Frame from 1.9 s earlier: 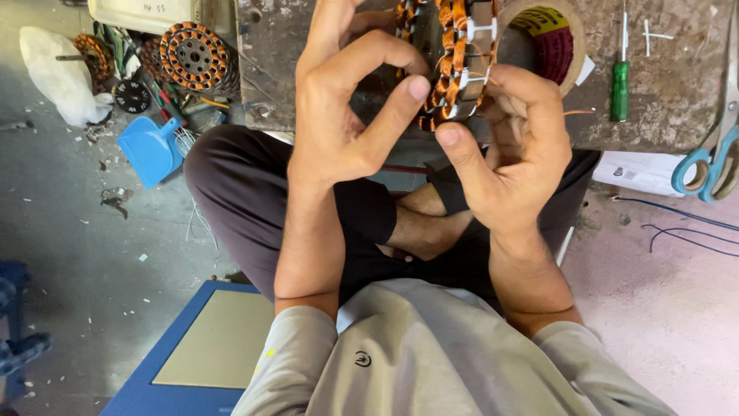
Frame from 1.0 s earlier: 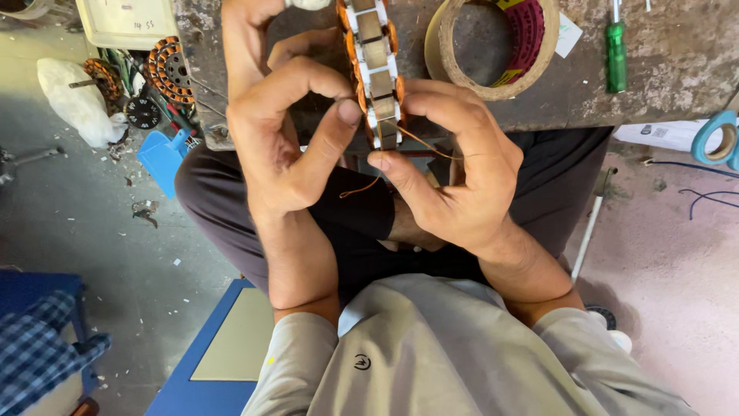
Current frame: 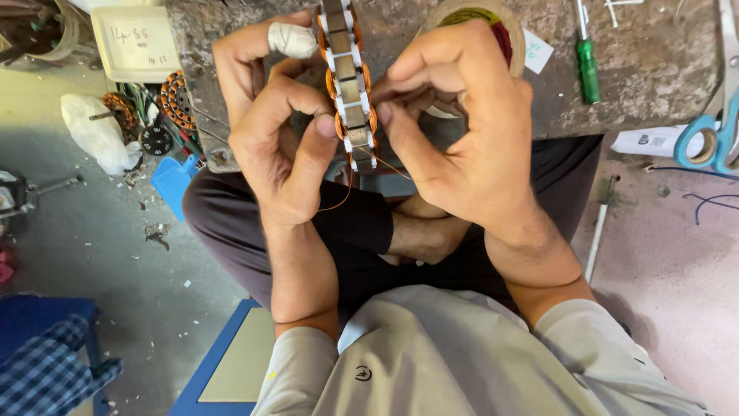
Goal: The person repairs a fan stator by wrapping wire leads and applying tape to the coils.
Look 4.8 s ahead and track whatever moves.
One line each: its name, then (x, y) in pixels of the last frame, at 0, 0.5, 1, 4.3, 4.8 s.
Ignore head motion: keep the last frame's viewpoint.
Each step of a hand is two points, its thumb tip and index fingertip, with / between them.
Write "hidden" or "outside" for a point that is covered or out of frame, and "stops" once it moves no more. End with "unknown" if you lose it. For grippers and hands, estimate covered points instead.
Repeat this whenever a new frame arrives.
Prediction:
copper-wound fan stator with white insulators: (348, 81) (359, 89) (364, 90) (353, 77) (373, 102)
left hand: (338, 112)/(329, 116) (410, 179)/(373, 74) (410, 169)/(379, 79) (343, 175)/(329, 62) (343, 187)/(322, 73)
right hand: (390, 96)/(412, 68) (400, 106)/(427, 87) (398, 101)/(430, 54) unknown

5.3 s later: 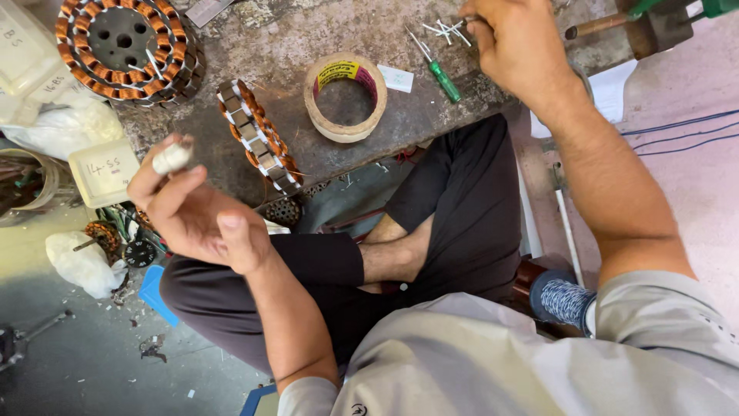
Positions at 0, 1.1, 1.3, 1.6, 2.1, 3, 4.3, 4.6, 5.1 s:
short white insulation sleeve: hidden (463, 170) (446, 200) (425, 177) (412, 172) (417, 164) (431, 176) stops
short white insulation sleeve: hidden (463, 173) (446, 200) (425, 177) (412, 172) (417, 164) (431, 176) stops
left hand: (233, 218)/(195, 173) (444, 204)/(437, 183) (440, 201)/(439, 191) (423, 175)/(418, 170) (413, 164)/(408, 162) (414, 171)/(414, 168) (425, 181)/(431, 174) (424, 183)/(427, 171) (428, 195)/(427, 180)
right hand: (469, 17)/(461, 6) (481, 170)/(479, 151) (445, 199)/(456, 191) (432, 171)/(433, 163) (412, 164)/(408, 155) (420, 160)/(421, 154) (437, 171)/(444, 163) stops

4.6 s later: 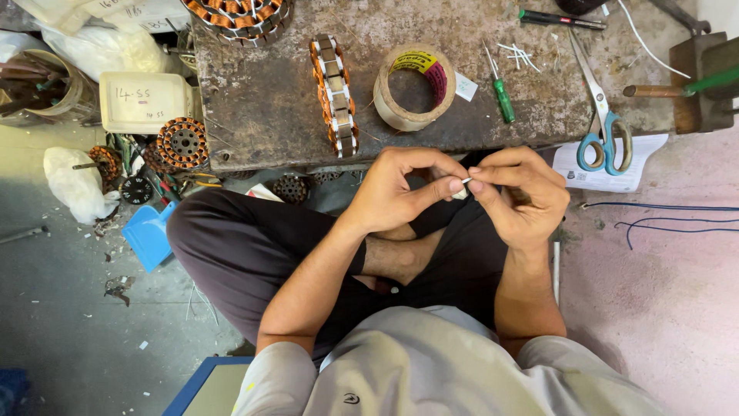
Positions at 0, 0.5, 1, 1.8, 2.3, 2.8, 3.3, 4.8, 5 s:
blue-handled scissors: (602, 111) (602, 111) (602, 111) (591, 146) (475, 207) (476, 203) (477, 204) (473, 197) (468, 196)
short white insulation sleeve: (465, 180) (465, 183) (474, 170) (461, 156) (475, 172) (474, 170) (474, 175) (271, 99) (269, 98)
short white insulation sleeve: (465, 180) (465, 183) (475, 171) (460, 161) (473, 174) (472, 174) (473, 178) (272, 100) (269, 100)
left hand: (459, 186)/(464, 177) (459, 199)/(461, 186) (457, 171)/(461, 167) (447, 162)/(444, 158) (461, 175)/(459, 171) (459, 172)/(458, 170) (460, 175)/(459, 173) (265, 113)/(251, 101) (264, 109)/(245, 98)
right hand: (470, 180)/(481, 171) (471, 181)/(481, 172) (534, 156)/(544, 128) (568, 182)/(578, 173) (456, 267)/(460, 233) (452, 263)/(461, 229) (454, 261)/(464, 230) (448, 247)/(455, 225) (448, 250)/(451, 222)

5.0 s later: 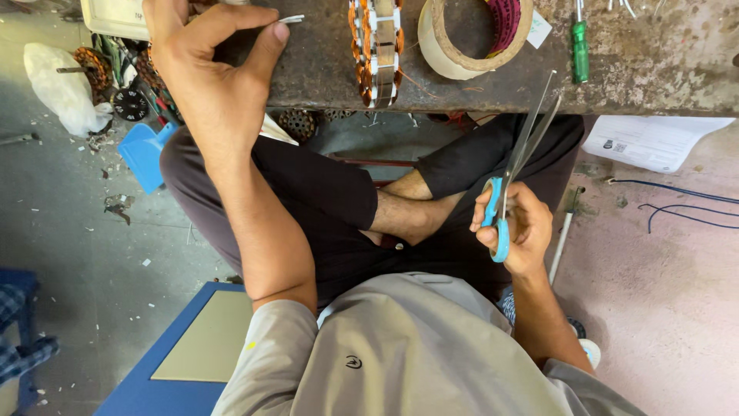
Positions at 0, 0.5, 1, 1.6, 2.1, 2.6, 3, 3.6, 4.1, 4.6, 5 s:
copper-wound fan stator with white insulators: (376, 46) (376, 46) (376, 46) (376, 46) (376, 46) (376, 46) (376, 46) (376, 46) (376, 46) outside outside
blue-handled scissors: (513, 173) (494, 202) (481, 219) (480, 209) (481, 208) (566, 171) (678, 86) (672, 67) stops
short white insulation sleeve: (291, 17) (411, 159) (483, 190) (486, 181) (493, 191) (499, 200) (544, 245) (469, 132) (411, 46) (395, 32) (392, 32)
left hand: (283, 33)/(261, 14) (394, 148)/(371, 141) (465, 183)/(454, 173) (477, 176)/(471, 166) (469, 175)/(467, 168) (490, 195)/(489, 189) (536, 258)/(533, 234) (538, 183)/(518, 160) (270, 71)/(274, 62) (346, 24)/(336, 19) (357, 52)/(336, 18)
right hand: (478, 232)/(484, 198) (453, 267)/(476, 217) (440, 271)/(465, 222) (440, 256)/(464, 220) (448, 258)/(469, 223) (512, 207)/(540, 184) (652, 127)/(691, 107) (531, 159)/(544, 150) (442, 56)/(448, 44) (417, 42)/(419, 27) (399, 51)/(411, 22)

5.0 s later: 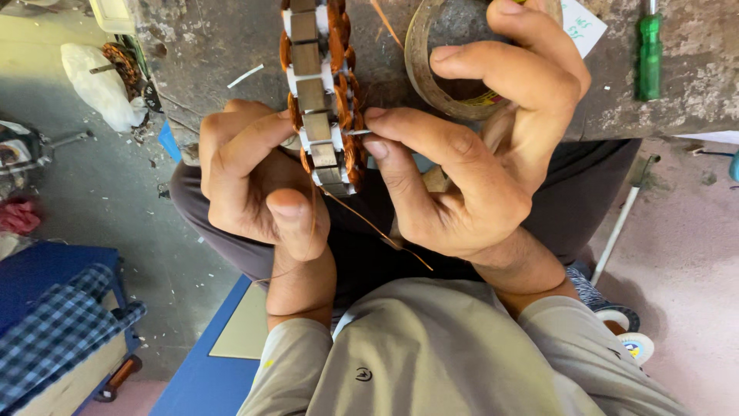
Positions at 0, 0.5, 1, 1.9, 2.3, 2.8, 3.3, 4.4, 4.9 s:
copper-wound fan stator with white insulators: (321, 92) (333, 113) (365, 120) (339, 116) stops
left hand: (301, 200)/(289, 118) (363, 202)/(291, 142) (378, 206)/(294, 149) (296, 227)/(269, 148) (318, 241)/(265, 235) (349, 249)/(302, 259) (339, 231)/(311, 241) (295, 220)/(273, 241) (348, 211)/(320, 235)
right hand: (369, 154)/(383, 117) (369, 154)/(375, 131) (380, 152)/(414, 135) (395, 155)/(457, 115) (370, 246)/(383, 210) (337, 256)/(347, 237) (342, 258)/(356, 223) (375, 221)/(391, 189) (363, 232)/(378, 201)

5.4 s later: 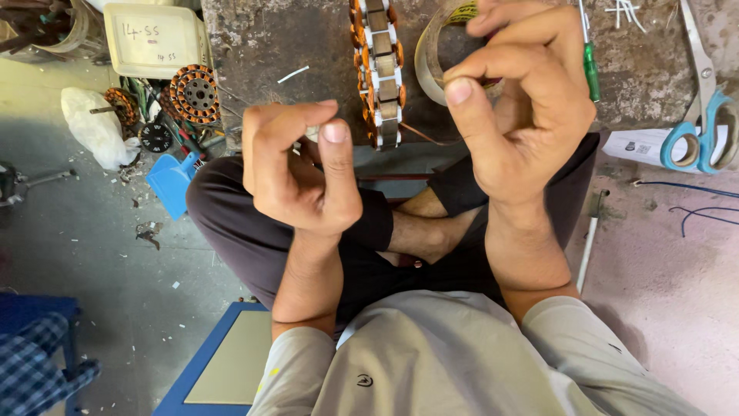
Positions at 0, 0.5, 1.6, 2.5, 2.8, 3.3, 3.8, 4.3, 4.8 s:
left hand: (335, 116)/(321, 110) (347, 95)/(339, 86) (356, 100)/(348, 89) (349, 90)/(348, 94) (351, 87)/(350, 91) (345, 106)/(333, 96) (429, 168)/(408, 152) (391, 155)/(377, 153) (398, 154)/(397, 153)
right hand: (446, 79)/(457, 73) (428, 83)/(438, 75) (422, 88)/(434, 77) (409, 86)/(425, 74) (414, 86)/(427, 76) (446, 84)/(455, 72) (433, 174)/(443, 160) (429, 151)/(442, 128) (421, 154)/(434, 128)

